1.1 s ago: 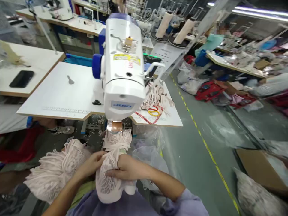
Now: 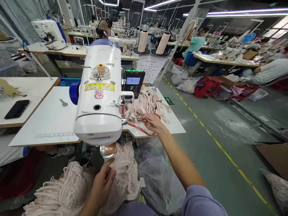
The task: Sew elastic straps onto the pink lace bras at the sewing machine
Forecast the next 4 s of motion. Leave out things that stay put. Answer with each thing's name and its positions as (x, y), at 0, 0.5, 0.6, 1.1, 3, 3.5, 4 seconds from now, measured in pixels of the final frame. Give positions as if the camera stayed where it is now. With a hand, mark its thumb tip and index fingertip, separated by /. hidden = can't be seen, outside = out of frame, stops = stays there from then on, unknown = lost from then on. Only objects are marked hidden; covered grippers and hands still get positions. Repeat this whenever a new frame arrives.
pink lace bra: (122, 179) (115, 194) (115, 196) (119, 180) (111, 165) (112, 164) (114, 162)
pink elastic strap: (143, 118) (129, 159) (126, 161) (127, 152) hidden hidden hidden
left hand: (114, 170)/(116, 162) (118, 170)/(122, 179) (119, 173)/(122, 181) (116, 167)/(123, 162) (107, 154)/(112, 153) (108, 155)/(108, 164) (106, 155)/(110, 151)
right hand: (142, 114)/(143, 116) (125, 166)/(126, 162) (126, 164)/(124, 162) (126, 147)/(124, 148) unknown

